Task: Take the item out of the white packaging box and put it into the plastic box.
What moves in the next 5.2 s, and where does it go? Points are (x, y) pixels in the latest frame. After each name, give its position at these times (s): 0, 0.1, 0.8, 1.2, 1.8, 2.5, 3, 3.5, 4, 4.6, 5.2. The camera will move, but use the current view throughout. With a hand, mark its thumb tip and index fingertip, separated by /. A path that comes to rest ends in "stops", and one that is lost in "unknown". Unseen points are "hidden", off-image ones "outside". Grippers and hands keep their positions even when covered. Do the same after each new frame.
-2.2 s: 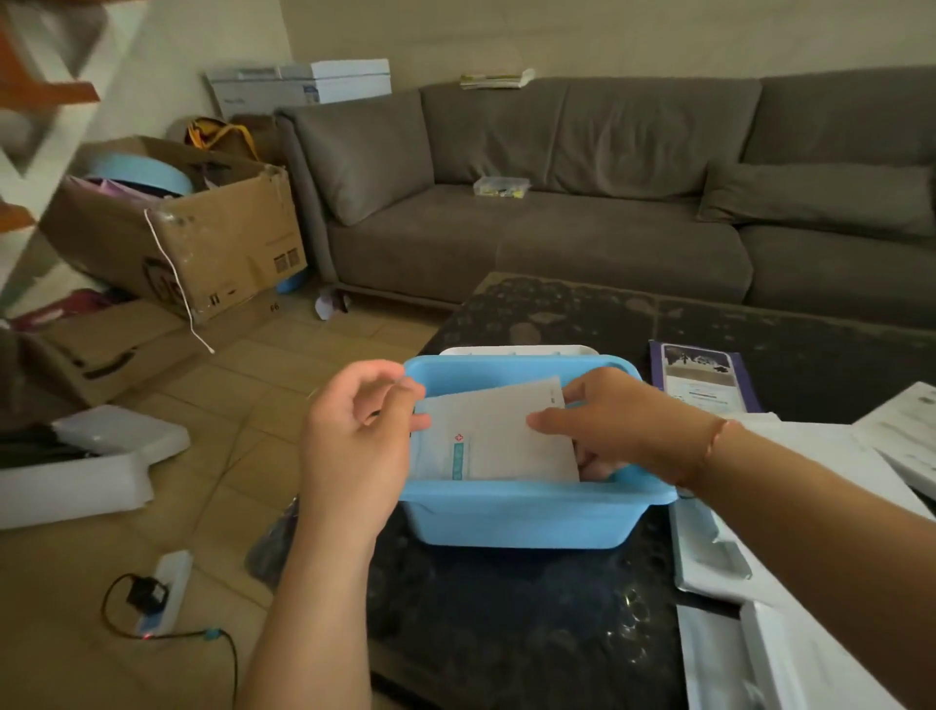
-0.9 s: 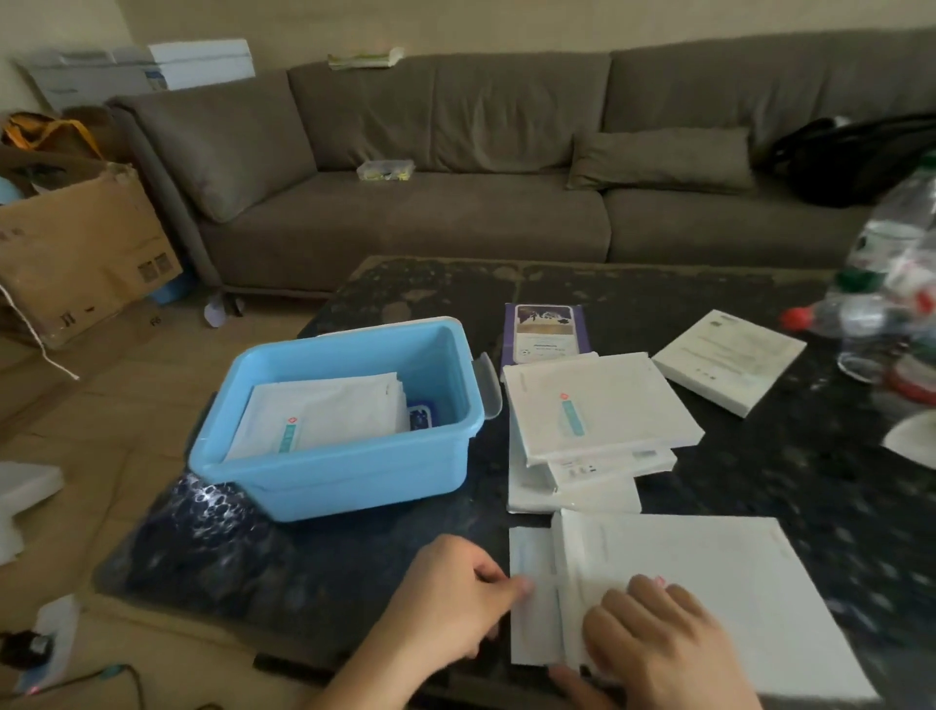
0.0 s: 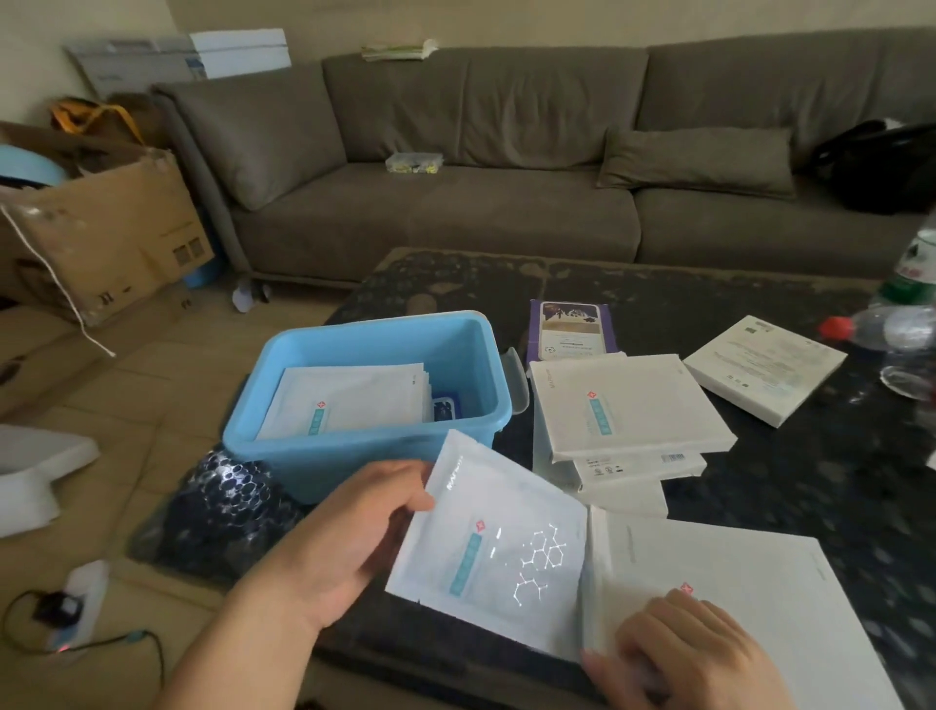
white face mask sachet: (494, 545) (473, 512) (343, 376) (342, 396) (339, 401) (356, 416) (346, 407) stops
white face mask sachet: hidden (417, 537) (417, 537) (417, 537) (417, 537) (417, 537) (417, 537) (561, 592) (593, 596) (475, 518) (351, 362)
white packaging box with teal label: (724, 615) (563, 530) (563, 530) (563, 530) (563, 530) (563, 530) (563, 530) (728, 617) (758, 620) (579, 560) (579, 560)
left hand: (434, 498)/(463, 502) (400, 475)/(438, 445) (256, 372)/(268, 371) (286, 390)/(282, 378) (310, 444)/(284, 373) (311, 449)/(278, 366) (286, 373)/(278, 366) (561, 569)/(540, 555) (566, 560)/(552, 583) (400, 465)/(438, 434) (213, 361)/(215, 351)
right hand: (593, 627)/(645, 670) (592, 596)/(618, 610) (375, 360)/(373, 323) (364, 379)/(372, 347) (329, 407)/(353, 370) (270, 399)/(327, 403) (496, 392)/(514, 401) (593, 656)/(658, 667) (646, 649)/(676, 694) (608, 656)/(647, 672) (393, 355)/(414, 304)

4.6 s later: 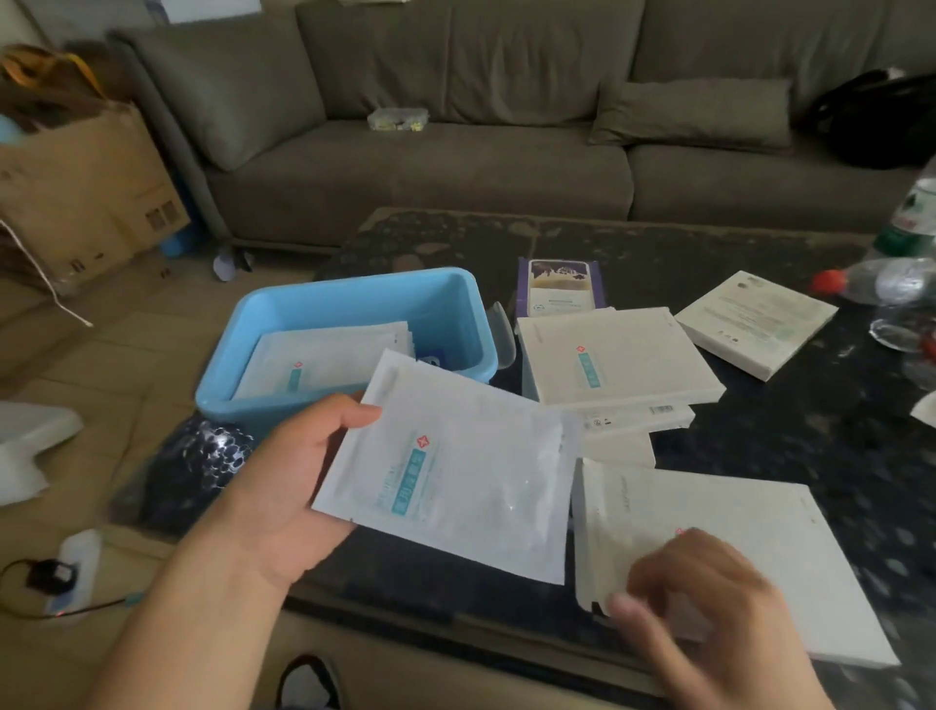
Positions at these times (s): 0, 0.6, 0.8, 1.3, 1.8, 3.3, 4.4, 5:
white face mask sachet: (456, 466) (323, 311) (302, 342) (311, 353) (323, 350) stops
white packaging box with teal label: (724, 559) (724, 559) (724, 559) (724, 559) (724, 559) (668, 539) (655, 539) (639, 546)
left hand: (379, 416)/(420, 386) (177, 312)/(178, 300) (205, 343)/(211, 326) (239, 361)/(231, 338) (297, 325)/(302, 316) (620, 447)/(610, 402) (623, 451)/(641, 432) (606, 481)/(622, 477)
right hand: (592, 598)/(631, 612) (372, 307)/(394, 254) (345, 334)/(362, 281) (373, 346)/(380, 286) (485, 365)/(477, 320) (801, 497)/(809, 488) (686, 468)/(695, 468) (681, 515)/(685, 515)

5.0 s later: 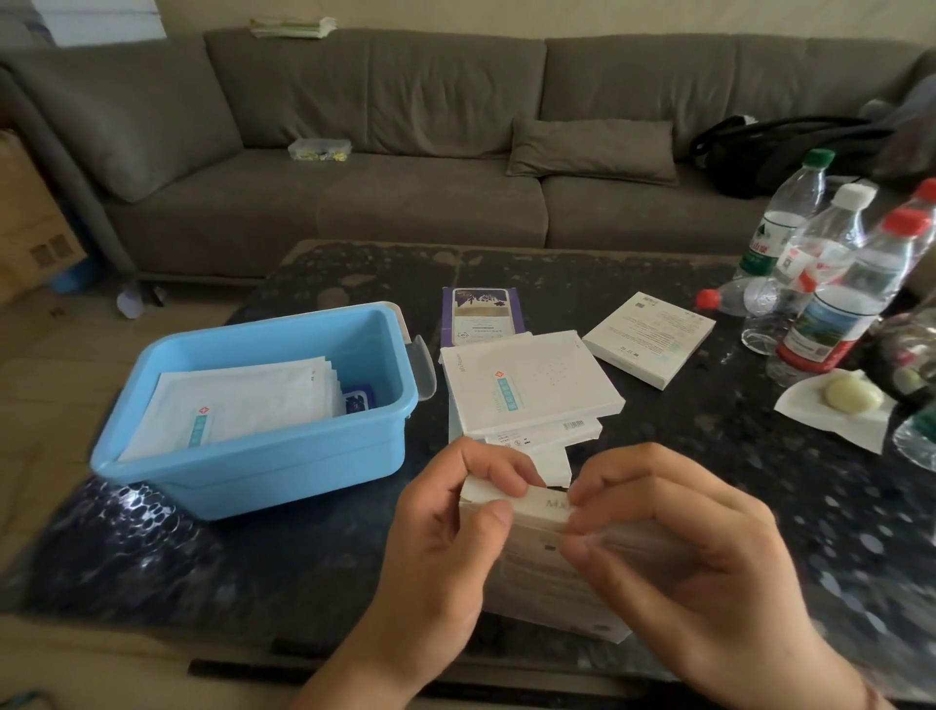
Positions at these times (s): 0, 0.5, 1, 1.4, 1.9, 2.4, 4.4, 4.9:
white packaging box with teal label: (548, 559) (541, 562) (535, 563) (592, 549) (813, 459) (797, 444) stops
white packaging box with teal label: (649, 338) (649, 338) (649, 338) (649, 338) (649, 338) (649, 338) (499, 513) (512, 505)
left hand: (508, 506)/(523, 500) (525, 484)/(532, 481) (590, 533)/(533, 482) (574, 536)/(537, 477) (520, 470)/(508, 426) (530, 503)/(538, 474) (513, 473)/(511, 418) (549, 515)/(561, 446)
right hand: (570, 529)/(575, 529) (585, 528)/(580, 531) (574, 580)/(576, 547) (602, 588)/(608, 495) (857, 527)/(850, 491) (657, 392)/(664, 354) (596, 442)/(583, 400) (574, 439)/(577, 419)

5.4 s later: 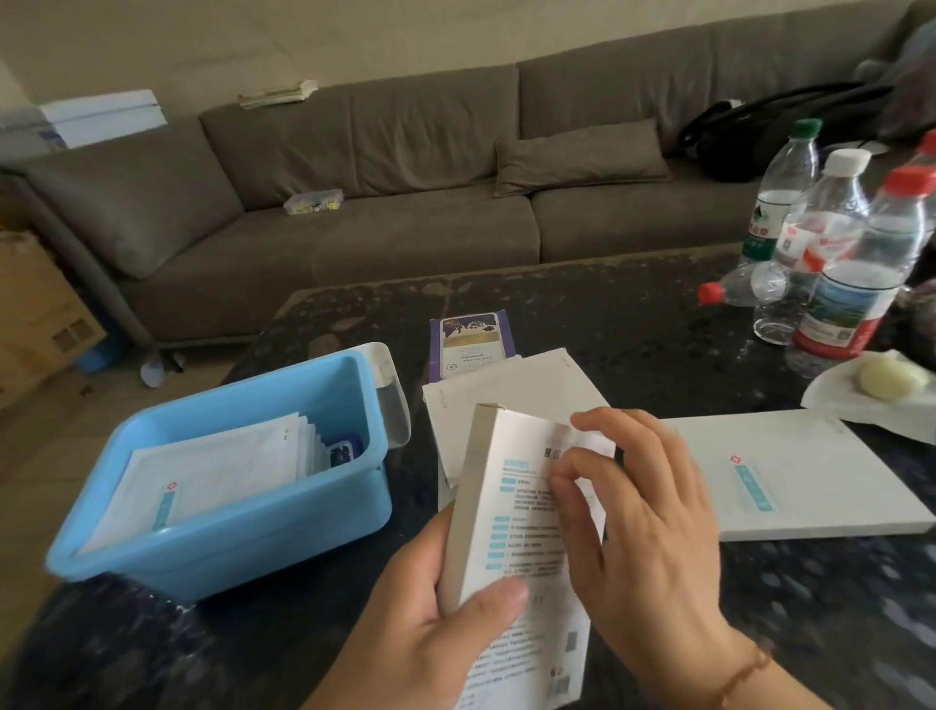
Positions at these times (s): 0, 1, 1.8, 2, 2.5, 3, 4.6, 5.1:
white packaging box with teal label: (524, 556) (522, 572) (515, 633) (509, 635) (479, 625) (485, 602) (415, 604) (488, 590)
left hand: (539, 590)/(546, 500) (532, 603)/(539, 513) (469, 653)/(518, 556) (463, 655)/(508, 557) (442, 637)/(484, 556) (436, 635)/(488, 542) unknown
right hand: (556, 471)/(562, 465) (564, 482)/(561, 484) (595, 463)/(588, 501) (582, 474)/(573, 514) (552, 554)/(543, 461) (595, 465)/(619, 422) (494, 524)/(486, 577) (585, 502)/(564, 569)

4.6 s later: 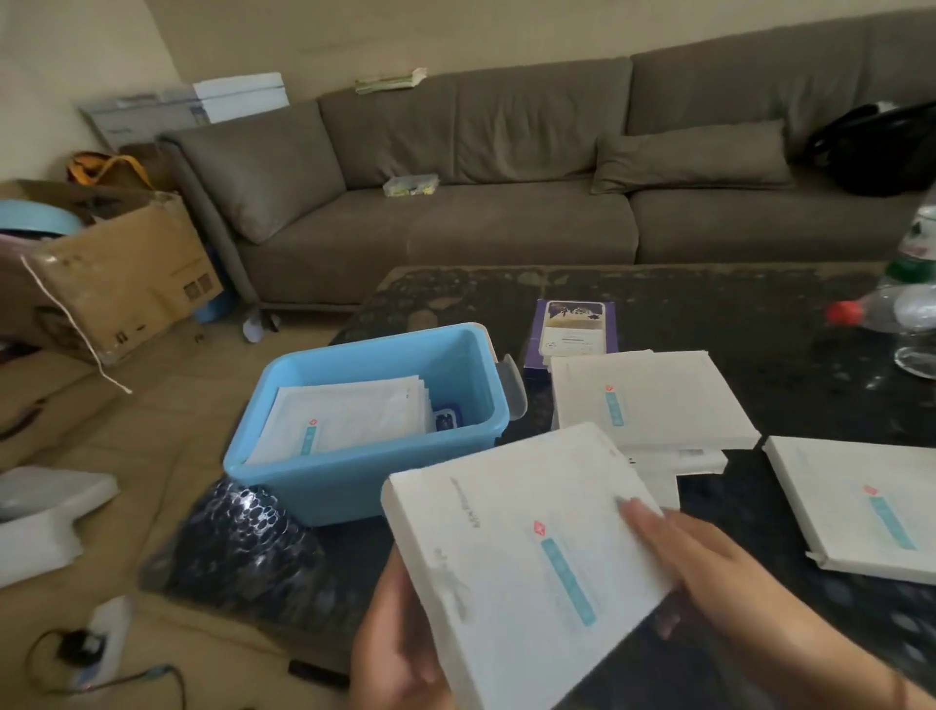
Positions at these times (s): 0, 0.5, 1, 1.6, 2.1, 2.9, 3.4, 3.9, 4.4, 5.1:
white packaging box with teal label: (534, 564) (606, 565) (680, 558) (663, 629) (639, 624) (557, 552) (557, 552) (557, 552) (656, 622) (659, 624)
white face mask sachet: hidden hidden hidden (501, 599) (452, 584) (357, 380) (347, 417) (338, 415) stops
right hand: (621, 503)/(598, 554) (720, 498)/(686, 561) (796, 537)/(758, 583) (716, 601)/(719, 586) (663, 656)/(661, 617) (397, 358)/(401, 318) (377, 400)/(383, 368) (379, 388)/(386, 333) (509, 700)/(592, 692) (511, 674)/(596, 703)

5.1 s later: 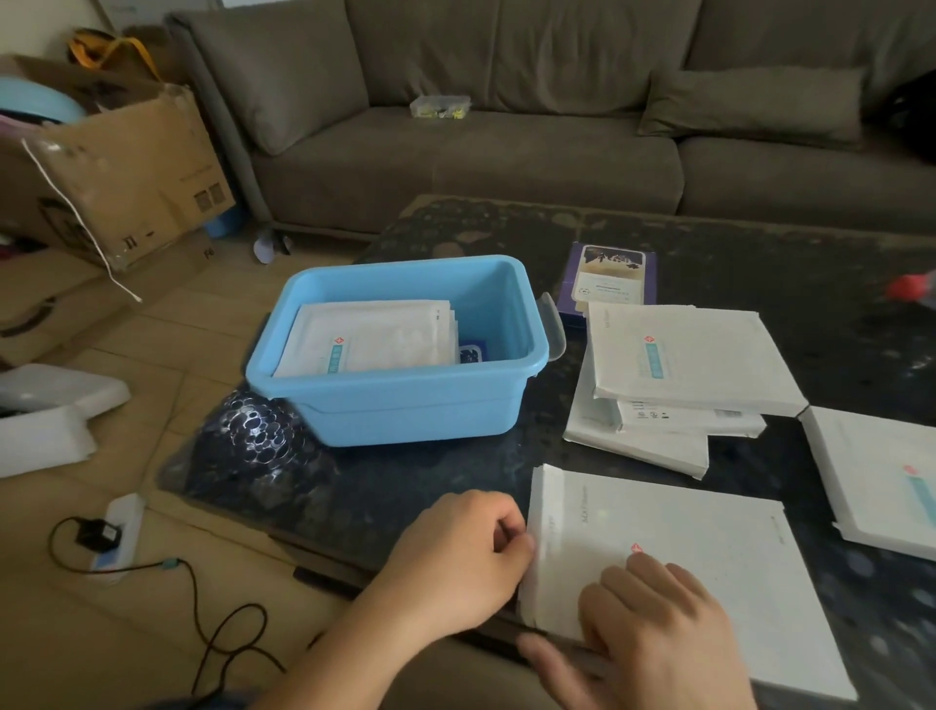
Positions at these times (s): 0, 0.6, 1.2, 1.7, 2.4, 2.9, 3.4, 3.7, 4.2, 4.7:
white packaging box with teal label: (680, 574) (687, 577) (694, 575) (549, 504) (549, 504) (549, 504) (549, 504) (668, 552) (692, 571) (702, 574)
white face mask sachet: hidden (542, 539) (506, 524) (414, 432) (371, 329) (368, 334) stops
white face mask sachet: hidden hidden (515, 531) (515, 531) (515, 531) (515, 531) (515, 531) (515, 531) (529, 538) (540, 540)
left hand: (538, 528)/(528, 548) (565, 539)/(521, 549) (481, 513)/(448, 527) (300, 403)/(369, 365) (273, 352)/(296, 337) (316, 335)/(309, 344) (424, 415)/(416, 408) (519, 535)/(520, 522) (545, 540)/(531, 534) (569, 535)/(532, 547)
right hand: (529, 603)/(609, 639) (574, 610)/(605, 640) (572, 606)/(607, 641) (539, 492)/(553, 441) (398, 307)/(414, 269) (410, 336)/(416, 287) (500, 560)/(580, 545) (535, 592)/(553, 614) (549, 593)/(529, 561) (542, 609)/(550, 541)

